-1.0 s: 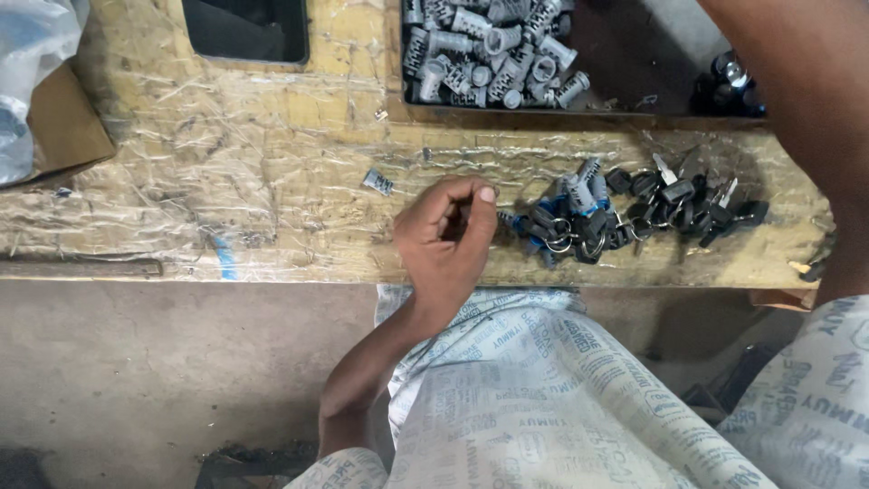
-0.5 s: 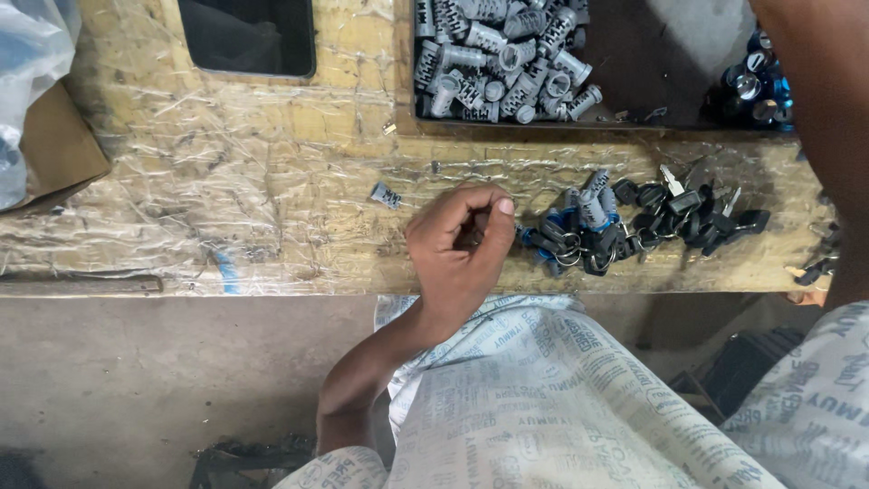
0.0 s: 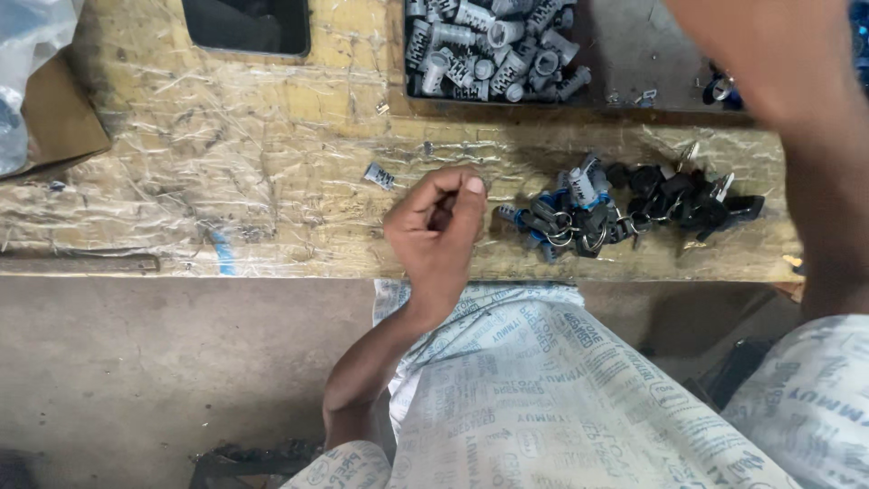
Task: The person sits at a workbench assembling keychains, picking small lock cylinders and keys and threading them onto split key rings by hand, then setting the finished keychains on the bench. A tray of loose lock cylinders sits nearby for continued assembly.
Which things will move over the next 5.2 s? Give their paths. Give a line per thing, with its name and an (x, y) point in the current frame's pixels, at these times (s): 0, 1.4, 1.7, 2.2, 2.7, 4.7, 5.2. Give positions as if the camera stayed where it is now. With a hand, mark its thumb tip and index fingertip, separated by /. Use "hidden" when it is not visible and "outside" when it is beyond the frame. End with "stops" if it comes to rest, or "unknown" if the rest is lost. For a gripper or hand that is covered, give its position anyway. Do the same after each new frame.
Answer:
grey lock cylinder: hidden hidden hidden (574, 250) (571, 259) (457, 204) (552, 292)
tiny metal lock part: hidden (544, 233) (473, 187) (549, 256) hidden hidden hidden
left hand: (483, 181)/(491, 184) (525, 222)/(534, 217) (463, 196)/(475, 202) (530, 247)/(548, 261) (546, 251)/(545, 257) (449, 207)/(448, 191) (525, 290)/(550, 279)
right hand: (646, 89)/(659, 72) (584, 203)/(580, 188) (688, 104)/(695, 100) (575, 248)/(591, 214) (570, 261)/(593, 236) unknown

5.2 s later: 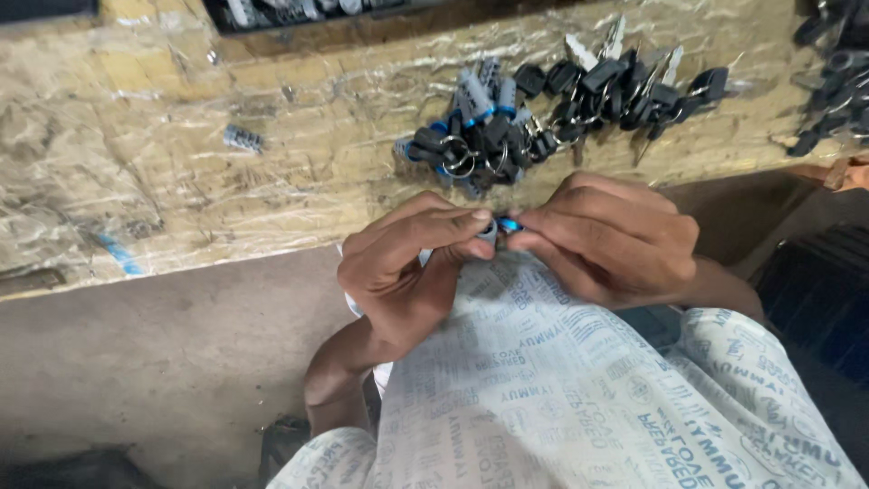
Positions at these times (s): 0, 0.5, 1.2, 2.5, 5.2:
blue lock cap: (508, 224) (504, 282) (495, 252) (444, 183) hidden
left hand: (463, 234)/(475, 218) (500, 281)/(486, 267) (508, 253)/(522, 236) (440, 184)/(447, 163) (399, 128)/(398, 118)
right hand: (512, 224)/(527, 204) (513, 292)/(511, 262) (502, 260)/(518, 258) (477, 181)/(512, 148) unknown

